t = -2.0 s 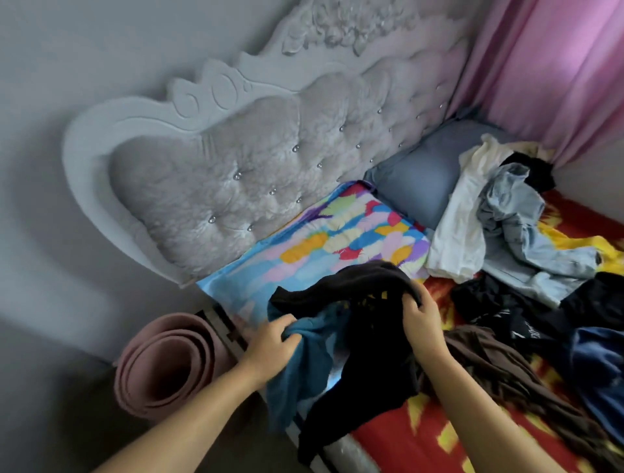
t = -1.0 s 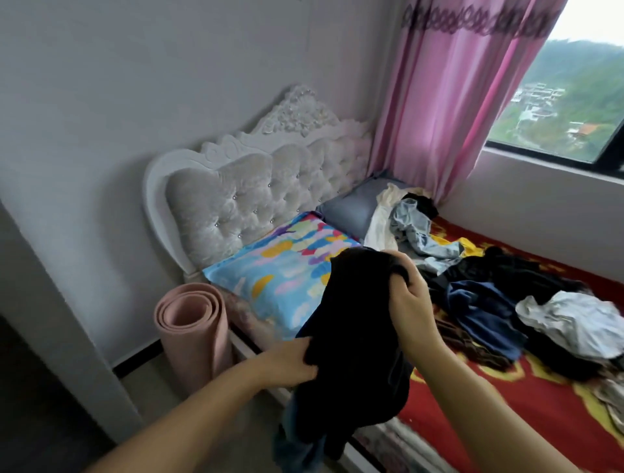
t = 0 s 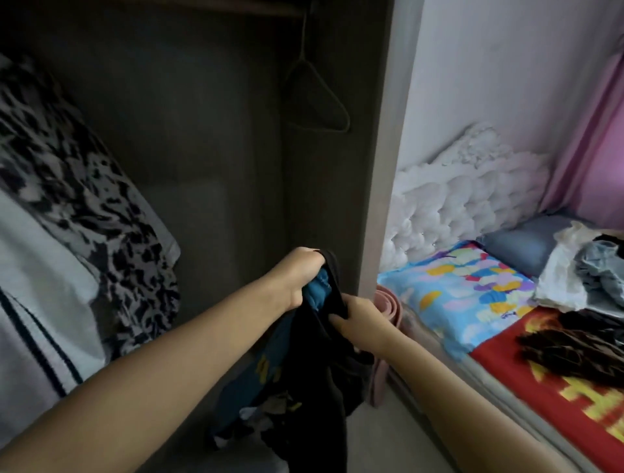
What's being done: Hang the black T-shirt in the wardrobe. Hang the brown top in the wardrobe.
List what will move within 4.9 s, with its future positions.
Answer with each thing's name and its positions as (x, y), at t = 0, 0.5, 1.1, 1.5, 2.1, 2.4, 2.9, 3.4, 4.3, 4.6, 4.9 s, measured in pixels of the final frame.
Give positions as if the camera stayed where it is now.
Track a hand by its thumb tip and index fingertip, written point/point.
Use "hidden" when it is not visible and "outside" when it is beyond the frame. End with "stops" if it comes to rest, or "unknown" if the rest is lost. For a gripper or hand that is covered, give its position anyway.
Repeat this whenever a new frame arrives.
black T-shirt with blue sleeves: (302, 375) (216, 270) (239, 221) (223, 250) (183, 268) (214, 271) (218, 285) (128, 196) (7, 200) outside outside
green hanger: (312, 98) (312, 98) (292, 77) (263, 162) (189, 162) (181, 190) (188, 201) (82, 65) outside outside hidden
left hand: (328, 265)/(338, 266) (208, 162)/(213, 160) (214, 144)/(217, 139) (221, 178)/(223, 179) (198, 161)/(197, 167) (146, 158)/(145, 157) (174, 185)/(183, 190) (117, 108)/(129, 102) outside (93, 140)/(97, 102) (244, 240)/(260, 214)
right hand: (326, 318)/(319, 309) (289, 147)/(291, 150) (311, 67)/(311, 65) (268, 119)/(261, 135) (233, 160)/(215, 168) (214, 184)/(203, 203) (191, 201)/(186, 200) (101, 62)/(99, 48) outside (117, 114)/(122, 101) (272, 227)/(278, 207)

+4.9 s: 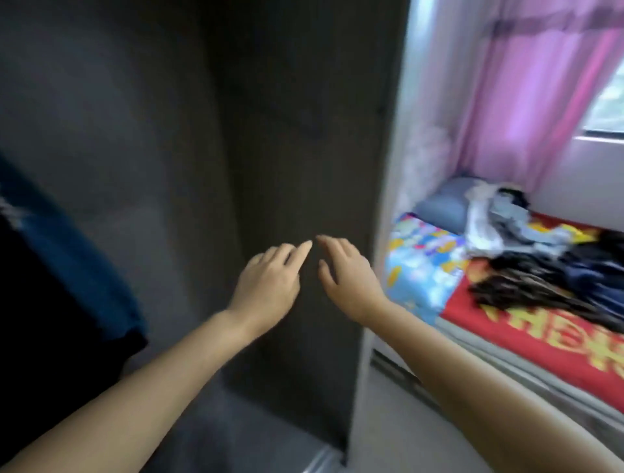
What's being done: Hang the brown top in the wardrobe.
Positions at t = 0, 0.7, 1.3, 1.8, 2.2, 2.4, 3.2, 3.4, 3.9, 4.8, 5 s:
brown top: (531, 293) (531, 293) (531, 293) (531, 293) (531, 293) (550, 312) (574, 287) (581, 284) (582, 252) outside (617, 282)
left hand: (290, 285)/(302, 248) outside (584, 302)/(582, 290) (560, 296)/(551, 284) (546, 313)/(534, 292) (528, 318)/(528, 300) (537, 270)/(543, 268) (539, 249)/(554, 243) (534, 202)/(551, 195) outside/(620, 197) outside
right hand: (321, 261)/(318, 236) outside outside (611, 308)/(609, 302) (567, 310)/(566, 293) (567, 321)/(559, 309) (611, 273)/(603, 274) outside/(619, 262) outside outside outside

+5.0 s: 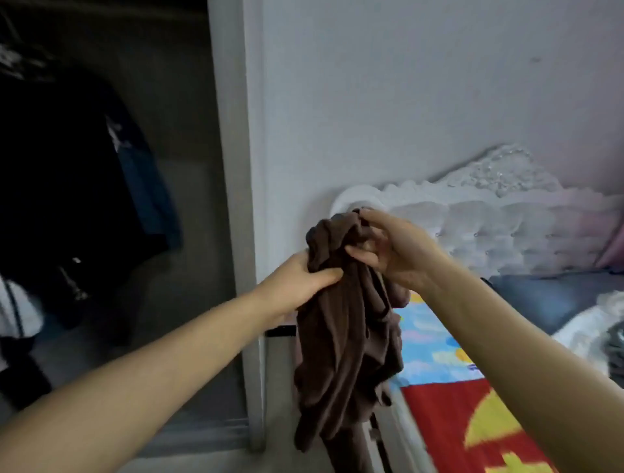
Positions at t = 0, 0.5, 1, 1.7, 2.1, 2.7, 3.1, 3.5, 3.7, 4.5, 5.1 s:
brown top: (346, 332) (77, 375) outside (14, 384) outside (57, 334) (78, 318) (60, 271) (45, 249) (115, 173) (107, 168)
blue hanger: hidden hidden hidden hidden hidden hidden hidden hidden hidden (189, 66) (196, 95)
left hand: (345, 266)/(347, 255) (80, 281)/(95, 280) outside (11, 252)/(40, 246) (39, 256)/(52, 261) outside/(10, 284) (71, 231)/(95, 244) (31, 249)/(40, 249) (18, 188)/(26, 188) (134, 116)/(130, 120) (130, 124)/(127, 128)
right hand: (354, 215)/(351, 219) (160, 319)/(157, 322) (48, 212)/(44, 222) (49, 172)/(42, 172) (32, 253)/(0, 252) (82, 171)/(74, 188) (85, 187)/(81, 203) (98, 165)/(89, 175) (107, 162)/(93, 172) (179, 80)/(184, 68) (207, 89)/(211, 87)

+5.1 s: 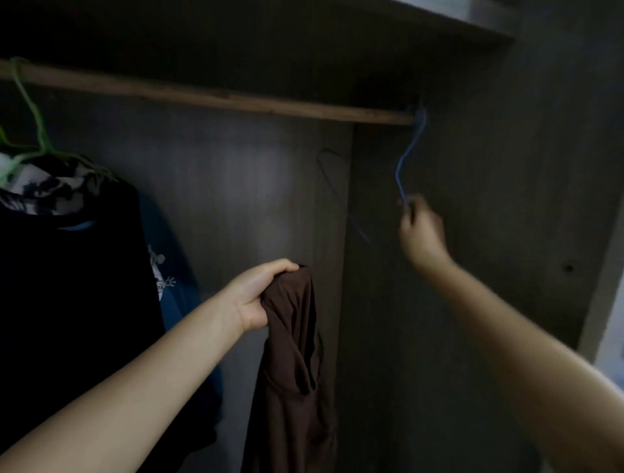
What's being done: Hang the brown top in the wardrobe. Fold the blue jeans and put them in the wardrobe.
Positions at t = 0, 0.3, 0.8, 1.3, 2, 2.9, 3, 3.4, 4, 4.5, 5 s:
brown top: (291, 375) (267, 459) outside outside (259, 461) (194, 379) (147, 332) (8, 345) outside outside hidden
blue hanger: (390, 219) (351, 350) (283, 396) outside (236, 325) (146, 245) (39, 186) outside outside hidden hidden
left hand: (301, 275)/(314, 288) (289, 333)/(295, 344) (272, 361)/(268, 377) (237, 365)/(245, 368) (245, 312)/(249, 318) (203, 259)/(197, 232) (170, 236)/(162, 208) (16, 207)/(27, 176) outside outside unknown
right hand: (408, 210)/(402, 206) (381, 296)/(366, 312) (357, 385)/(323, 384) outside (319, 387)/(321, 390) (217, 255)/(237, 282) (180, 202)/(197, 231) (61, 180)/(71, 200) (91, 250)/(120, 214) outside unknown

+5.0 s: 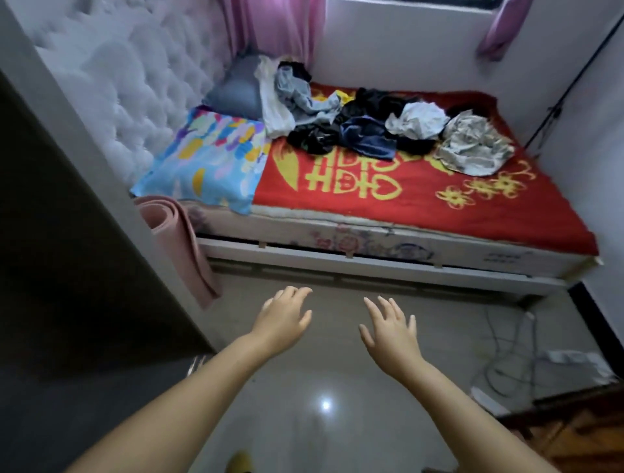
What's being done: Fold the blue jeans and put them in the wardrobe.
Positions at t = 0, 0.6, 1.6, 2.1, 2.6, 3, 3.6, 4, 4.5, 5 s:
blue jeans: (368, 137) (368, 137) (368, 137) (368, 137) (378, 140) (401, 119) (412, 141) (414, 119) (414, 94) outside
plain black garment: (378, 104) (378, 104) (378, 104) (378, 104) (378, 104) (378, 104) (394, 128) (397, 126) (395, 135) (394, 143)
crumpled white garment: (417, 121) (417, 121) (417, 121) (417, 121) (417, 121) (417, 121) (448, 142) (448, 157) stops
left hand: (310, 306)/(310, 284) (366, 207)/(370, 197) (398, 145)/(398, 142) (369, 140)/(366, 135) (366, 142)/(363, 142) (397, 131)/(400, 129) (398, 138)/(403, 133) (417, 97)/(416, 96) (406, 33)/(421, 29) outside
right hand: (362, 321)/(367, 295) (411, 233)/(417, 220) (442, 159)/(437, 153) (395, 151)/(392, 146) (394, 161)/(387, 156) (408, 144)/(404, 145) (433, 107)/(429, 109) (430, 94)/(429, 89) (449, 100)/(452, 99) outside

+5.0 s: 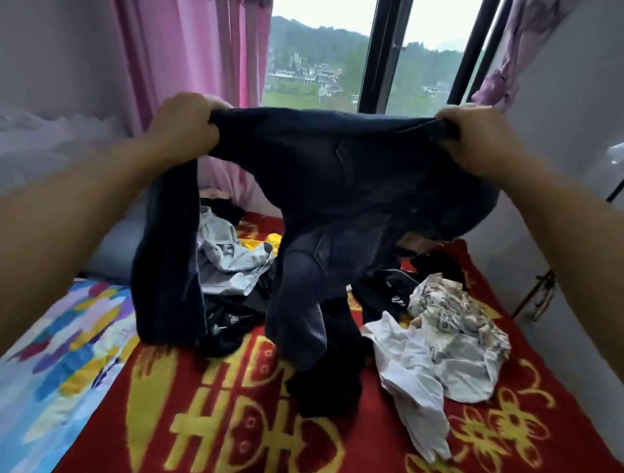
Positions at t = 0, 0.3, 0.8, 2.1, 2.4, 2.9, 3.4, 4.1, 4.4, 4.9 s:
blue jeans: (322, 195) (294, 309) (381, 446) (381, 446) (381, 446) (347, 436) (354, 464) (334, 443) (308, 440) (286, 439)
left hand: (209, 131)/(230, 117) (217, 337)/(245, 328) (368, 469)/(359, 457) (357, 442)/(364, 438) (253, 436)/(257, 443) (196, 386)/(194, 384) (116, 469)/outside (265, 342)/(269, 339) (180, 412)/(176, 401) (143, 364)/(143, 363)
right hand: (439, 133)/(437, 129) (390, 331)/(378, 320) (396, 428)/(398, 422) (453, 452)/(443, 444) outside/(342, 467) outside/(294, 454) outside (292, 434)/(284, 405) (274, 451)/(260, 436) (282, 391)/(282, 382)

